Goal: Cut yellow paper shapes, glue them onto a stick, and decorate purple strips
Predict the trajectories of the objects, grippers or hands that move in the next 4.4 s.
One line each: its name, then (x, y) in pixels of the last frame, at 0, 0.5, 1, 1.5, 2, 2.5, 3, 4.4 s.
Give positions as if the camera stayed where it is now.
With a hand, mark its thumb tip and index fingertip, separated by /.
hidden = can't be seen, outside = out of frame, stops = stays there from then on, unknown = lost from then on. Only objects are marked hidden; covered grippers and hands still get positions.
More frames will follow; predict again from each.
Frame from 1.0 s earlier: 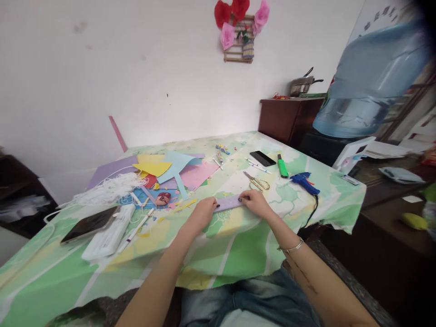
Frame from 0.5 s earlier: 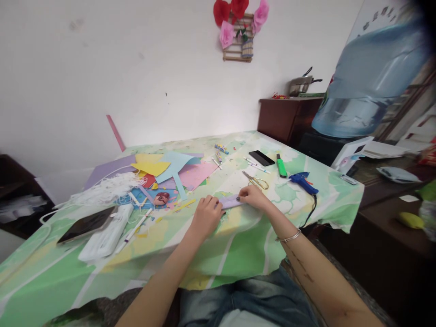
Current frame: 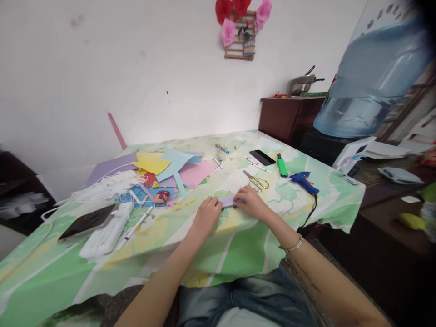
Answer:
small purple paper sheet: (227, 202) (226, 200) (225, 200) (228, 199) (228, 199) (228, 199) (228, 199) (214, 185)
left hand: (220, 207)/(220, 209) (220, 200)/(217, 201) (217, 197)/(217, 200) (222, 203)/(224, 202) (220, 202)/(221, 203) (221, 203)/(221, 204) (221, 203)/(220, 203) (212, 191)/(210, 189)
right hand: (236, 204)/(233, 203) (236, 197)/(233, 198) (233, 195)/(233, 195) (237, 198)/(234, 196) (238, 197)/(236, 198) (238, 198)/(236, 198) (239, 198)/(237, 198) (228, 196)/(226, 184)

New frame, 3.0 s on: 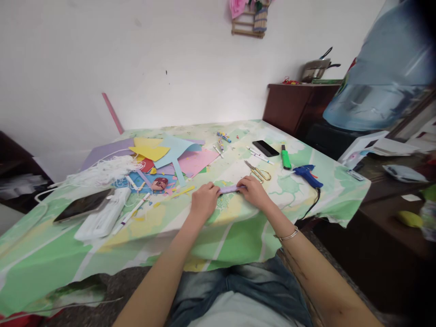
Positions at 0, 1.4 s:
small purple paper sheet: (228, 189) (215, 174)
left hand: (220, 192)/(220, 193) (212, 180)/(210, 178)
right hand: (239, 188)/(237, 188) (229, 186)/(227, 173)

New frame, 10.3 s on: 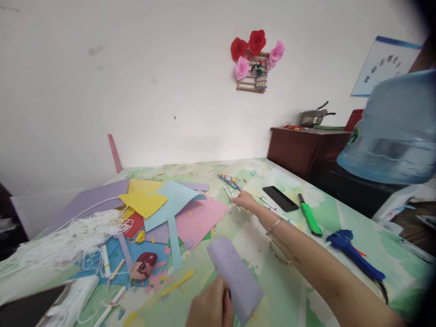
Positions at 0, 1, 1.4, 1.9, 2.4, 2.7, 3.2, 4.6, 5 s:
white marker with purple bands: (238, 192) (267, 279) (261, 230) (243, 221) (238, 259) (243, 211) (241, 208) stops
white marker with pink and purple bands: (228, 193) (228, 193) (228, 193) (228, 193) (228, 193) (228, 193) (229, 194) outside (259, 320)
left hand: (223, 289)/(228, 300) (242, 300)/(243, 288) (241, 298)/(239, 285) (241, 300)/(243, 296) (237, 290)/(241, 301) (243, 290)/(240, 286) (236, 294)/(242, 293) outside unknown
right hand: (232, 198)/(235, 201) (253, 300)/(249, 289) (252, 234)/(245, 231) (245, 212)/(236, 211) (238, 265)/(245, 253) (240, 205)/(239, 202) (233, 196)/(233, 198) outside (243, 319)/(230, 311)

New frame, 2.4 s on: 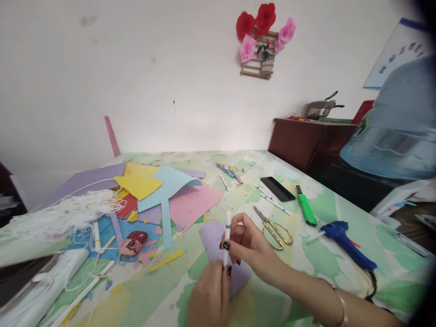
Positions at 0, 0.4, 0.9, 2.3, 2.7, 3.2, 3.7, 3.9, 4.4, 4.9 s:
small purple paper sheet: (219, 252) (219, 252) (219, 252) (219, 252) (219, 253) (222, 248) (232, 261) (237, 262) (242, 270) (244, 264)
white marker with purple bands: (227, 241) (239, 198) (236, 195) stops
white marker with pink and purple bands: (224, 183) (224, 183) (225, 182) outside (243, 301) (266, 313) (277, 274) (235, 260) (226, 221) (220, 225)
left hand: (223, 271)/(228, 281) (230, 271)/(228, 268) (223, 274)/(229, 273) outside unknown
right hand: (225, 244)/(234, 234) (235, 192)/(235, 189) (229, 184)/(229, 186) outside (227, 297)/(215, 289) (241, 315)/(237, 301) (258, 279)/(256, 268) (225, 263)/(221, 262) (216, 223)/(214, 224) (209, 232)/(214, 229)

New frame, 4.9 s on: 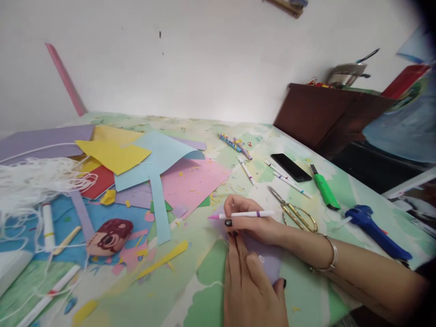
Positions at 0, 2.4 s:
white marker with pink and purple bands: (243, 214) (244, 190)
right hand: (227, 224)/(231, 218) (222, 206)/(235, 204)

